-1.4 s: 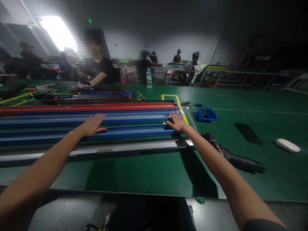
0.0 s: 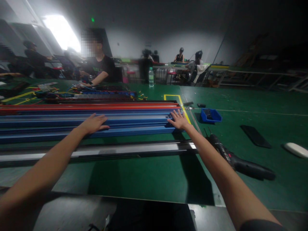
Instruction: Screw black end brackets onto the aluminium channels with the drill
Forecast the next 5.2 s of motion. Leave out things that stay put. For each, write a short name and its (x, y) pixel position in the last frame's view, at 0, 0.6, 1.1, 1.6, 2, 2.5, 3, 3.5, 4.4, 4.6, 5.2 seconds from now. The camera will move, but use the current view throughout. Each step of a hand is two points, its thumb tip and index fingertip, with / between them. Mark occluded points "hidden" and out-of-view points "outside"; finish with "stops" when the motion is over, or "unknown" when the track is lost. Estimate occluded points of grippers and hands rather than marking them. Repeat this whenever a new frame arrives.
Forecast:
blue aluminium channel: (94, 133) (97, 131) (102, 128) (100, 128) (114, 125) stops
black and silver aluminium channel: (100, 152) (100, 152) (100, 152) (100, 152) (100, 152) (103, 154) (97, 151) (86, 147) (115, 147) (112, 149) (99, 152)

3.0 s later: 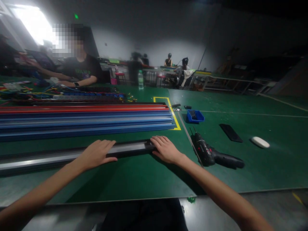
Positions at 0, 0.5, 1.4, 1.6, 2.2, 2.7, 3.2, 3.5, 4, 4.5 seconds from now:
black and silver aluminium channel: (82, 155) (68, 154) (101, 151) (98, 153) (84, 157) (83, 157) (84, 156) (87, 155) (84, 155) (87, 153)
black end bracket: hidden hidden hidden hidden hidden hidden (197, 113) (197, 113) (167, 141) (162, 144)
left hand: (118, 158)/(116, 144) (102, 158)/(109, 142) (102, 156)/(105, 144) (96, 159)/(100, 148) (92, 158)/(94, 148) (92, 159)/(94, 149) (93, 160)/(94, 149) (93, 158)/(95, 148) (93, 158)/(94, 148) (111, 151)/(116, 137)
right hand: (152, 152)/(149, 140) (154, 150)/(152, 135) (155, 149)/(155, 135) (167, 135)/(168, 128) (196, 112)/(198, 114) (193, 113)/(195, 115) (199, 112)/(199, 111) (199, 111)/(199, 111) (170, 140)/(168, 140) (165, 141)/(160, 141)

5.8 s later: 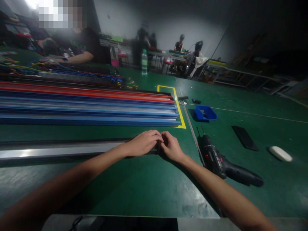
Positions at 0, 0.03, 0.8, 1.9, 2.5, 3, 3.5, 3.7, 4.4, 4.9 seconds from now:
black and silver aluminium channel: (81, 150) (81, 149) (79, 151) (84, 150) (82, 151) (83, 150) (83, 151) (84, 150) (88, 150) (89, 153)
black end bracket: (159, 146) (159, 146) (159, 147) (167, 143) (167, 143) (167, 144) (166, 144) (162, 147) (155, 146) (153, 150)
left hand: (157, 142)/(163, 142) (157, 142)/(163, 143) (161, 141)/(162, 142) (157, 138)/(157, 139) (157, 139)/(157, 139) (157, 140)/(157, 139) (156, 137)/(157, 138) (156, 135)/(158, 138) (158, 151)/(159, 139) (155, 157)/(160, 138)
right hand: (161, 142)/(159, 138) (161, 142)/(159, 138) (162, 145)/(161, 149) (173, 148)/(171, 147) (171, 145)/(173, 148) (172, 147)/(172, 147) (168, 144)/(171, 147) (163, 148)/(165, 149) (159, 161)/(155, 147) (160, 166)/(153, 156)

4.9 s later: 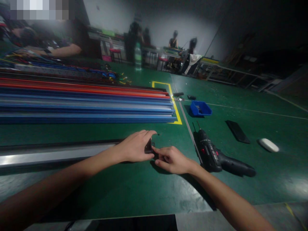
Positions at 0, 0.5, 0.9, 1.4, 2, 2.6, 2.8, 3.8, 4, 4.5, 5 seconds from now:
black and silver aluminium channel: (77, 153) (80, 151) (74, 152) (75, 151) (72, 152) (68, 151) (63, 153) (71, 151) (71, 152) (72, 151) (66, 151)
black cordless drill: (218, 157) (218, 157) (218, 157) (218, 157) (218, 157) (209, 158) (208, 168) (208, 170) (208, 170) (208, 169) (212, 169)
left hand: (152, 154)/(157, 134) (146, 152)/(153, 135) (147, 152)/(152, 138) stops
right hand: (156, 163)/(150, 153) (156, 159)/(150, 150) (169, 153)/(163, 145) (168, 144)/(165, 145) (194, 120)/(196, 120) (187, 120)/(187, 121) (178, 128)/(181, 126) (173, 132)/(175, 131) (173, 133)/(175, 132) (174, 133)/(175, 134) (194, 137)/(189, 137)

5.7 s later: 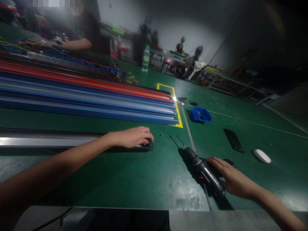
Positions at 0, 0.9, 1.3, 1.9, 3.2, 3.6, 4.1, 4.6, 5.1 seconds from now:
black and silver aluminium channel: (76, 141) (67, 140) (61, 140) (62, 138) (77, 139) (78, 139) (80, 139) (83, 139) (85, 139)
black end bracket: (149, 145) (142, 144) (143, 143) (144, 144) stops
black cordless drill: (208, 174) (202, 178) (231, 159) (199, 145) (195, 151) stops
left hand: (149, 142)/(151, 144) (143, 139)/(143, 143) (141, 138)/(144, 143) (143, 139)/(143, 143) stops
right hand: (219, 176)/(203, 160) (213, 170)/(202, 165) (206, 167)/(200, 152) (200, 151)/(191, 152) (199, 163)/(188, 163) stops

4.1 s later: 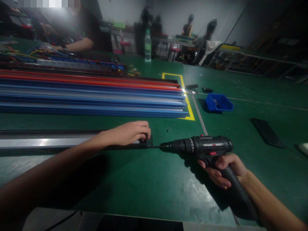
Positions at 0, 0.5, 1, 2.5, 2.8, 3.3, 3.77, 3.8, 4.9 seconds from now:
black and silver aluminium channel: (75, 141) (78, 140) (80, 141) (79, 140) (80, 141) (84, 140) stops
left hand: (147, 136)/(148, 142) (147, 136)/(148, 141) (147, 137)/(148, 141) (148, 132)/(151, 135) (148, 134)/(153, 136) (149, 137)/(152, 140) stops

